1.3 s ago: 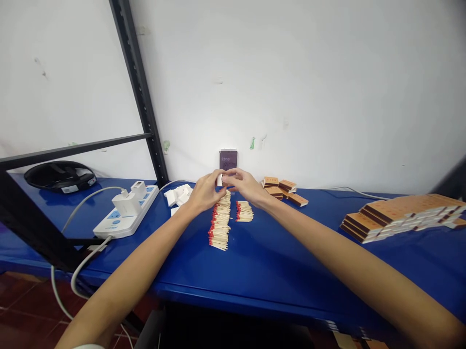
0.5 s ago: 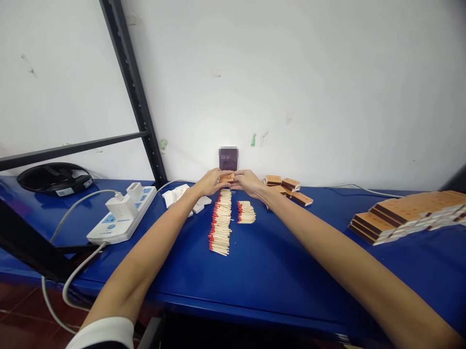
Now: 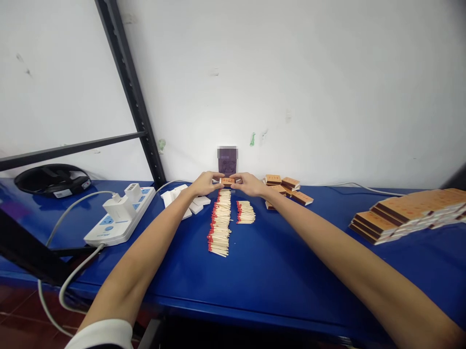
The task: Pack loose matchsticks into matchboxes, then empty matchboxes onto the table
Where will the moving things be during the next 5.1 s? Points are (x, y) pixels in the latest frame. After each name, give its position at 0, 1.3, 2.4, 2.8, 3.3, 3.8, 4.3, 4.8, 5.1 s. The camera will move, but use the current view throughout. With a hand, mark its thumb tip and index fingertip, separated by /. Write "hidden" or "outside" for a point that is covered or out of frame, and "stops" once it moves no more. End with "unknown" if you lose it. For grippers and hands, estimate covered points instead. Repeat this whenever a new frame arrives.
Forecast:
orange matchbox sleeve: (228, 181) (254, 157) (274, 178) stops
white matchbox tray: (221, 181) (224, 185) (187, 184) hidden hidden hidden hidden hidden hidden
orange matchbox sleeve: (392, 209) (392, 209) hidden hidden (403, 207) (369, 187) (260, 192) (241, 182) (241, 184)
left hand: (224, 186)/(227, 177) (221, 186)/(223, 186) (193, 186)/(191, 179) (205, 191)/(201, 184) (204, 198)/(204, 190) (204, 190)/(202, 185) (232, 194)/(240, 185) (230, 180)/(242, 186) (235, 185)/(241, 191)
right hand: (231, 185)/(228, 177) (260, 161)/(258, 161) (323, 182)/(329, 184) (395, 208)/(390, 204) (413, 217)/(368, 200) (376, 204)/(353, 180) (264, 186)/(257, 190) (244, 178)/(233, 183) (245, 181)/(233, 187)

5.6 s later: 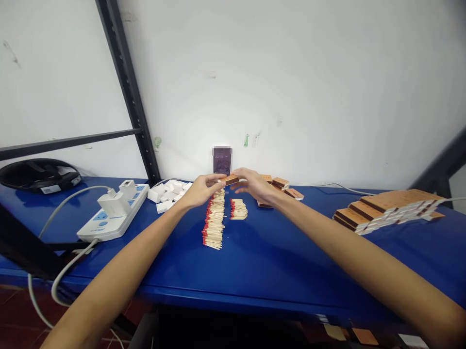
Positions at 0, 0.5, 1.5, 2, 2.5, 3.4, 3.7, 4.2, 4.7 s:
orange matchbox sleeve: (230, 179) (222, 185) (286, 172) (281, 181) stops
white matchbox tray: hidden (215, 185) (217, 190) (217, 185) (185, 182) hidden hidden hidden hidden
orange matchbox sleeve: (365, 210) (365, 210) hidden hidden (369, 207) (260, 199) (233, 181) (229, 177) (227, 180)
white matchbox tray: hidden hidden hidden hidden hidden (266, 201) (239, 184) (238, 177) (216, 180)
left hand: (227, 182)/(228, 177) (216, 189)/(219, 185) (213, 194)/(214, 188) (212, 187)/(212, 185) (191, 185)/(189, 182) (218, 186)/(221, 183) (221, 185)/(225, 178) (216, 182)/(225, 178) (219, 180)/(220, 186)
right hand: (235, 174)/(231, 177) (225, 191)/(225, 186) (287, 179)/(289, 177) (295, 183)/(300, 180) (372, 208)/(353, 194) (266, 206)/(250, 187) (240, 189)/(230, 174) (235, 182)/(229, 170) (235, 181)/(224, 182)

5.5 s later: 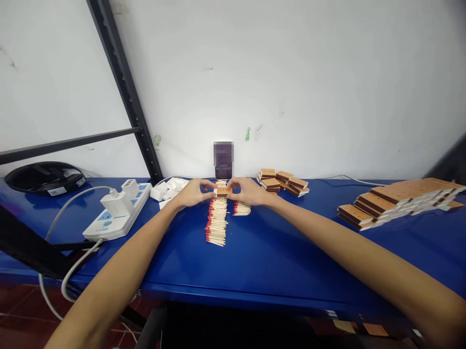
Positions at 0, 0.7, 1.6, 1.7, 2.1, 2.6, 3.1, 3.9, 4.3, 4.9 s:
orange matchbox sleeve: (223, 191) (235, 189) (293, 170) (288, 168) (283, 174) hidden hidden hidden hidden hidden
white matchbox tray: (216, 192) (218, 191) (218, 189) (219, 187) (216, 183) (185, 175) hidden hidden hidden hidden
orange matchbox sleeve: (355, 213) (355, 213) (355, 213) (355, 213) (355, 213) (355, 213) (356, 210) (258, 203) (249, 190) (233, 176)
white matchbox tray: hidden hidden hidden hidden hidden hidden hidden hidden (254, 191) (222, 177)
left hand: (216, 194)/(218, 189) (213, 195)/(215, 191) (214, 189)/(214, 187) (214, 187)/(214, 187) (211, 179)/(211, 186) (190, 178)/(189, 170) (192, 179)/(191, 177) (198, 194)/(200, 192) (198, 188)/(202, 187) (224, 180)/(227, 176)
right hand: (228, 196)/(227, 191) (241, 193)/(240, 188) (295, 174)/(296, 169) (288, 172)/(293, 169) (284, 159)/(288, 160) (371, 182)/(366, 184) (366, 220)/(334, 206) (266, 215)/(250, 197) (253, 198)/(243, 184) (239, 177)/(228, 175)

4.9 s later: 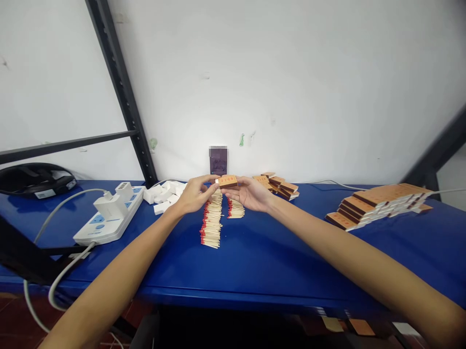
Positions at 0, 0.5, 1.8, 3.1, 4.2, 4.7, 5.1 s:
orange matchbox sleeve: (228, 180) (221, 180) (252, 164) hidden hidden hidden hidden
white matchbox tray: (218, 181) (214, 180) (214, 185) (187, 185) hidden hidden hidden
orange matchbox sleeve: (340, 221) (340, 221) hidden (334, 217) (241, 173) (223, 167) (221, 168)
white matchbox tray: hidden hidden hidden hidden (235, 179) (224, 182) (217, 184)
left hand: (219, 184)/(222, 180) (215, 177)/(211, 172) (211, 186)/(212, 183) (192, 185)/(193, 180) (220, 183)/(223, 169) (223, 173)/(226, 174) (220, 177)/(221, 179)
right hand: (234, 182)/(223, 179) (228, 178)/(225, 178) (254, 170)/(254, 165) (337, 216)/(315, 208) (240, 175)/(236, 172) (227, 175)/(218, 175) (225, 176)/(219, 178)

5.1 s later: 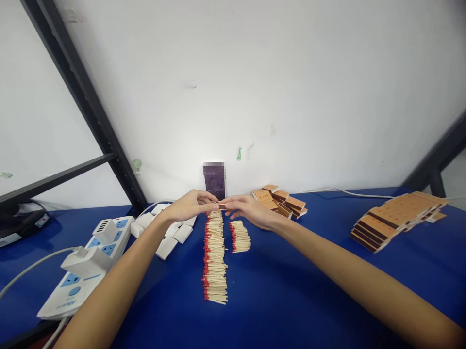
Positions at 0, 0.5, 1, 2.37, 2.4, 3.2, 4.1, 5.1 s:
white matchbox tray: (217, 214) (208, 214) (212, 216) (213, 204) (212, 203) (174, 213) hidden hidden
orange matchbox sleeve: (377, 226) (377, 226) (377, 226) (377, 226) (377, 226) (373, 220) (222, 216) (218, 224)
left hand: (220, 208)/(221, 206) (210, 219)/(211, 210) (210, 221)/(211, 213) (210, 207)/(209, 204) (209, 206)/(208, 203) (182, 212)/(179, 204) (212, 224)/(213, 211) (213, 223)/(214, 225)
right hand: (226, 206)/(219, 207) (224, 219)/(215, 209) (233, 218)/(227, 210) (314, 208)/(304, 195) (322, 210)/(313, 196) (376, 226)/(350, 212) (229, 217)/(218, 209) (225, 220)/(218, 219)

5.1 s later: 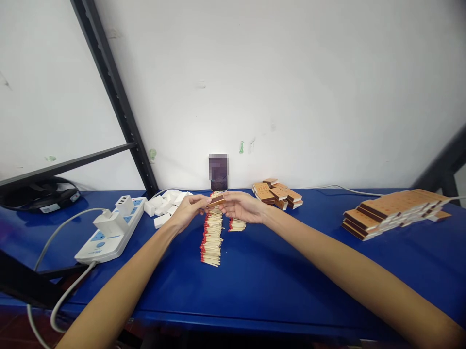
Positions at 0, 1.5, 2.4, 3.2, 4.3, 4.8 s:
orange matchbox sleeve: (216, 202) (221, 212) (233, 193) (287, 168) hidden hidden
white matchbox tray: hidden (211, 212) (213, 211) (202, 192) (192, 200) hidden
orange matchbox: (361, 219) (361, 219) (361, 219) hidden (358, 220) (256, 219)
left hand: (212, 201)/(214, 205) (209, 215)/(210, 209) (208, 214)/(209, 207) (198, 197)/(197, 193) (196, 197)/(201, 195) (210, 207)/(219, 202)
right hand: (222, 200)/(217, 198) (227, 217)/(226, 209) (240, 196)/(241, 193) (285, 170)/(293, 174) (364, 220)/(342, 218) (264, 225)/(250, 208)

